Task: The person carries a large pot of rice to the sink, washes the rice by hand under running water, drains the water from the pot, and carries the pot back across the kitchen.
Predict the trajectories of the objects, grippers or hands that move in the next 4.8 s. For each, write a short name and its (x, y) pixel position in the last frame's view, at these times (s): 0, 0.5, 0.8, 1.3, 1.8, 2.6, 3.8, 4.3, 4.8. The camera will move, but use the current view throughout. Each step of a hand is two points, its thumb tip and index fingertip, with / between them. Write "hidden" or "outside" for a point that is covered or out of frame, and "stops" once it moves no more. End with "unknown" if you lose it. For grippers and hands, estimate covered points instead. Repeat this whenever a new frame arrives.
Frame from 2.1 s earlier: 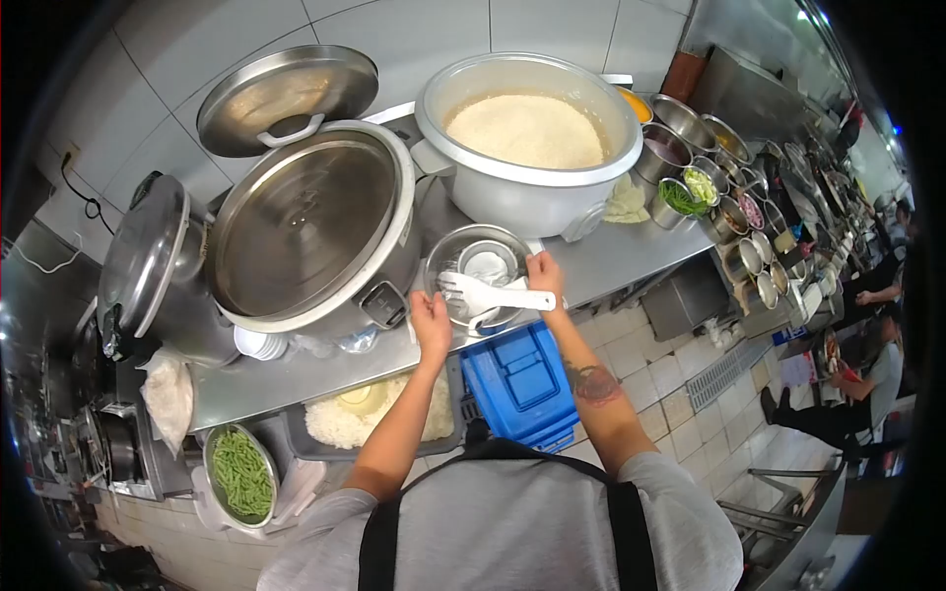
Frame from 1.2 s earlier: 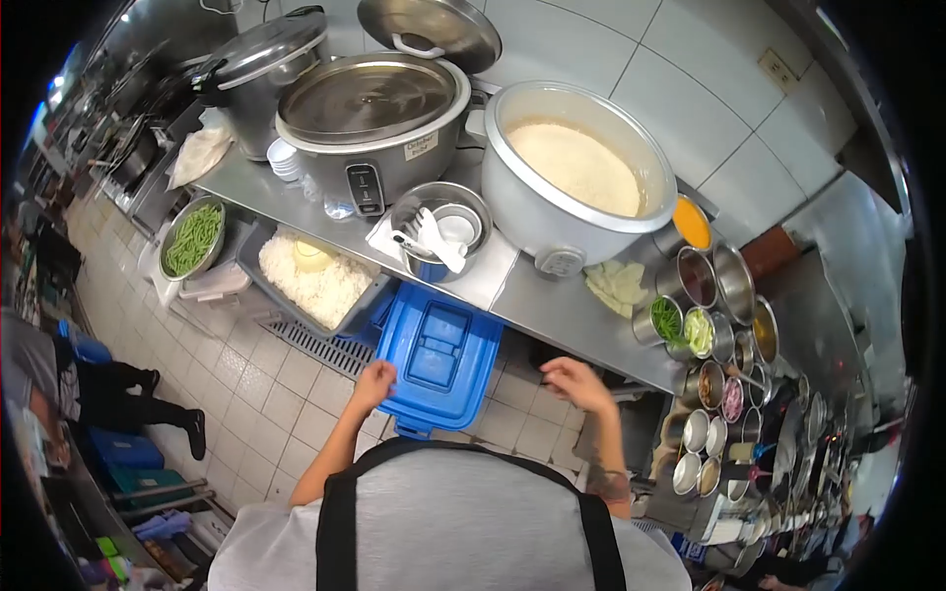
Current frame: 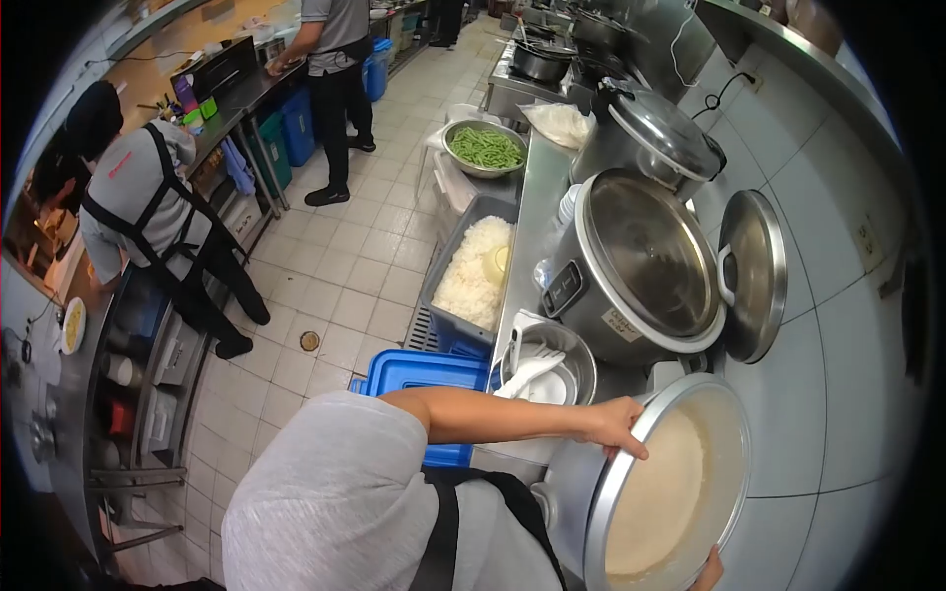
large metal pot of rice: (665, 495) (717, 491) (581, 444) (333, 247) (355, 184) (395, 76) (427, 39) (422, 23) (429, 13)
left hand: (639, 457)/(633, 441) (691, 494)/(723, 466) (312, 340)/(385, 322) (203, 175)/(227, 163) (292, 143)/(298, 141) (353, 55)/(357, 53) (407, 15)/(407, 16) (403, 4)/(401, 5) outside
right hand: (710, 538)/(695, 545) (776, 541)/(760, 555) (760, 493)/(742, 512) (494, 277)/(500, 293) (444, 197)/(452, 211) (450, 89)/(459, 95) (457, 55)/(459, 59) (452, 34)/(453, 38) (457, 19)/(459, 24)

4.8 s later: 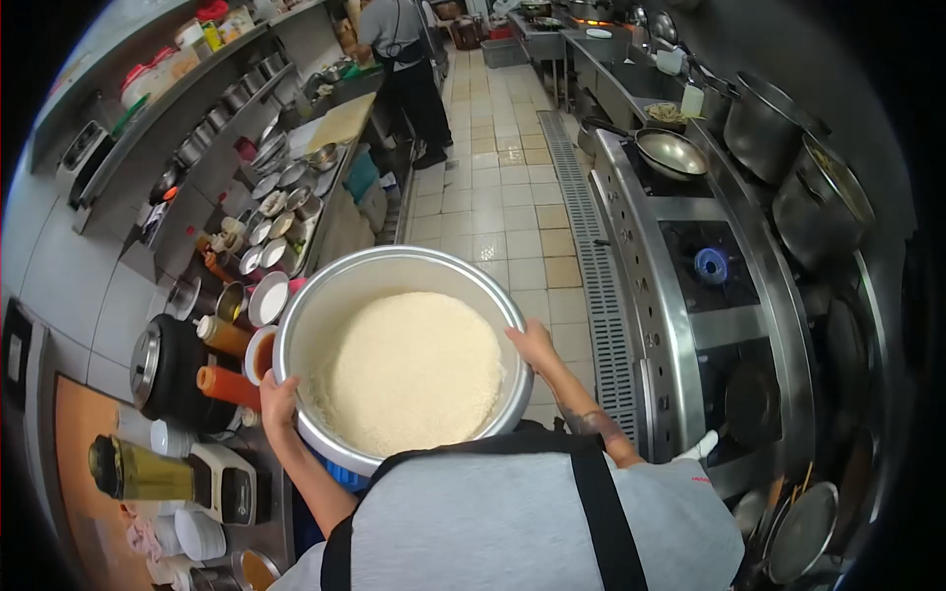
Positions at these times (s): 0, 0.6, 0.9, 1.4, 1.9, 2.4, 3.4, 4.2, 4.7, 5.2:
large metal pot of rice: (402, 356) (421, 182) (450, 134) (484, 87) (533, 44) (567, 36) (601, 43) (647, 109) (645, 122) (645, 102)
left hand: (295, 378)/(293, 367) (344, 169)/(342, 168) (392, 114)/(388, 116) (438, 70)/(434, 73) (498, 22)/(498, 24) (536, 19)/(534, 22) (576, 18)/(577, 19) (624, 57)/(621, 60) (616, 82)/(608, 84) (619, 75)/(613, 74)
right hand: (508, 330)/(518, 331) (495, 171)/(505, 177) (514, 131)/(522, 138) (532, 84)/(538, 90) (574, 47)/(578, 52) (599, 39)/(603, 43) (620, 39)/(624, 45) (680, 108)/(690, 119) (680, 115)/(685, 123) (696, 83)/(693, 91)

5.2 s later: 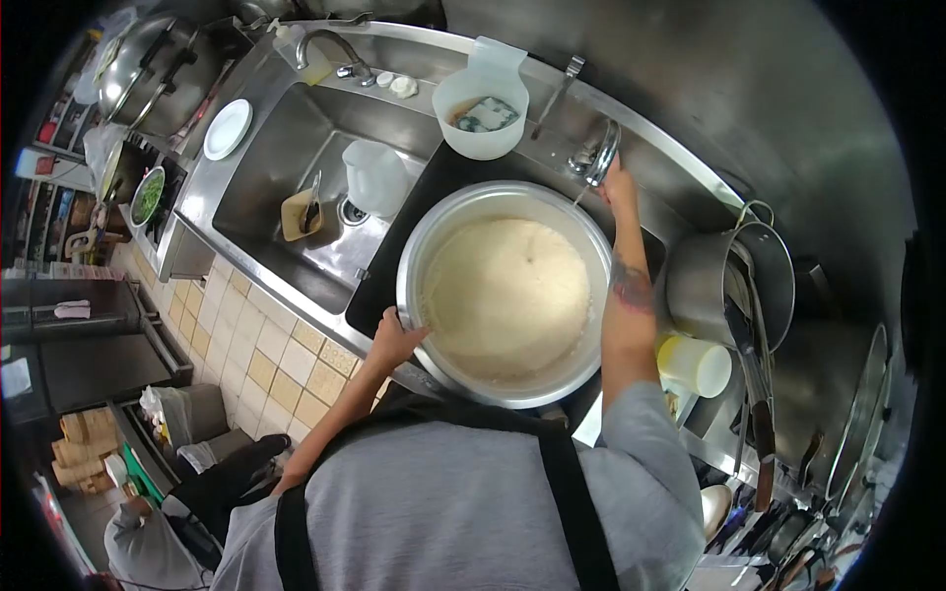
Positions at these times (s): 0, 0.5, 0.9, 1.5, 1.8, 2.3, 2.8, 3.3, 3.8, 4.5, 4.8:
translucent plastic jug: (375, 177) (375, 177) (375, 177) (370, 175) (374, 189) (357, 219) (343, 222) (363, 243) (382, 185) (335, 171) (365, 200)
left hand: (424, 328)/(394, 311) (429, 359)/(421, 335) (387, 331)/(386, 311) (360, 183)/(350, 177) (368, 191)/(366, 186) (353, 212)/(352, 202) (379, 243)/(388, 194) (413, 289)/(429, 248) (415, 277)/(442, 249) (351, 138)/(343, 133) (355, 178)/(355, 189)
right hand: (608, 152)/(603, 177) (598, 180)/(610, 161) (592, 327)/(613, 309) (421, 429)/(448, 420) (386, 456)/(410, 451) (358, 475)/(377, 471) (362, 468)/(381, 466) (383, 498)/(400, 500) (380, 489)/(397, 488) (387, 464)/(404, 461) (427, 410)/(443, 397)

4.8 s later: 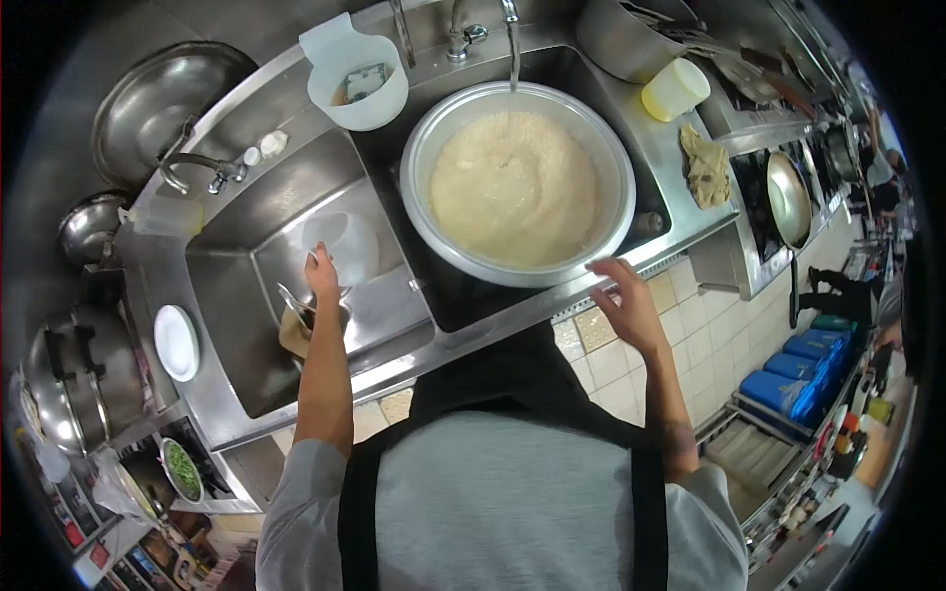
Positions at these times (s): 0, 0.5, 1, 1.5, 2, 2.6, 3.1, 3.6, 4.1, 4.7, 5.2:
left hand: (315, 241)/(324, 252) (462, 174)/(453, 161) (490, 198)/(469, 199) (508, 182)/(510, 188) (496, 174)/(481, 152) (498, 212)/(484, 219) (512, 186)/(508, 184) (485, 231)/(471, 238) (522, 225)/(530, 232) (458, 190)/(448, 192) (510, 191)/(514, 203)
right hand: (596, 292)/(595, 268) (525, 140)/(522, 116) (530, 182)/(528, 154) (529, 190)/(526, 180) (502, 168)/(488, 141) (535, 204)/(534, 185) (530, 185)/(529, 170) (557, 186)/(562, 161) (532, 222)/(538, 241) (534, 157)/(542, 135) (526, 183)/(531, 190)

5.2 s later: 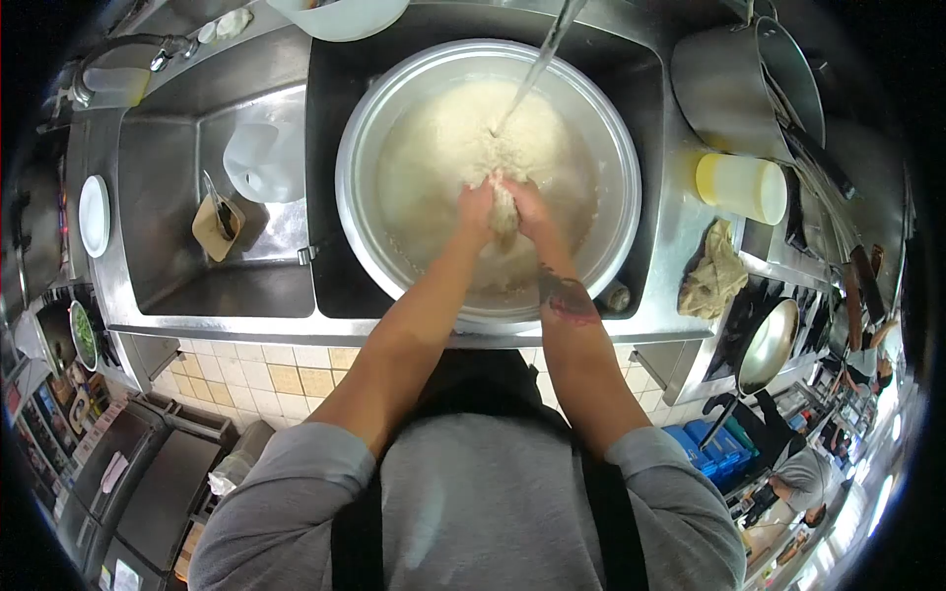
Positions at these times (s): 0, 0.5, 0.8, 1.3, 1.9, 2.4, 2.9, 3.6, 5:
left hand: (483, 171)/(484, 181) (472, 148)/(457, 151) (411, 153)/(408, 151) (416, 174)/(411, 174) (423, 171)/(417, 162) (471, 206)/(458, 206) (485, 181)/(483, 177) (467, 129)/(468, 131) (455, 228)/(451, 226)
right hand: (503, 176)/(508, 180) (511, 149)/(530, 154) (577, 173)/(582, 171) (399, 239)/(403, 251) (575, 237)/(577, 233) (508, 196)/(534, 201) (486, 171)/(494, 173) (494, 137)/(496, 135) (477, 224)/(472, 203)

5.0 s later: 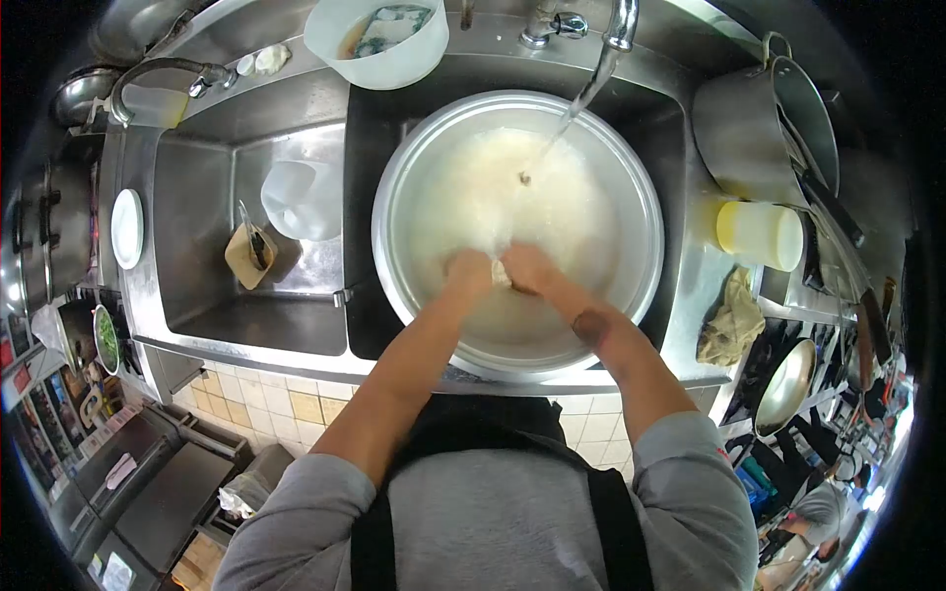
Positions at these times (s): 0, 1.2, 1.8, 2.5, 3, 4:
left hand: (485, 277)/(480, 274) (479, 276)/(467, 272) (501, 247)/(507, 233) (504, 198)/(493, 189) (504, 212)/(496, 208) (481, 226)/(484, 223)
right hand: (506, 273)/(501, 252) (564, 207)/(572, 203) (528, 225)/(520, 226) (541, 209)/(552, 196) (512, 210)/(522, 212) (516, 212)/(517, 210)

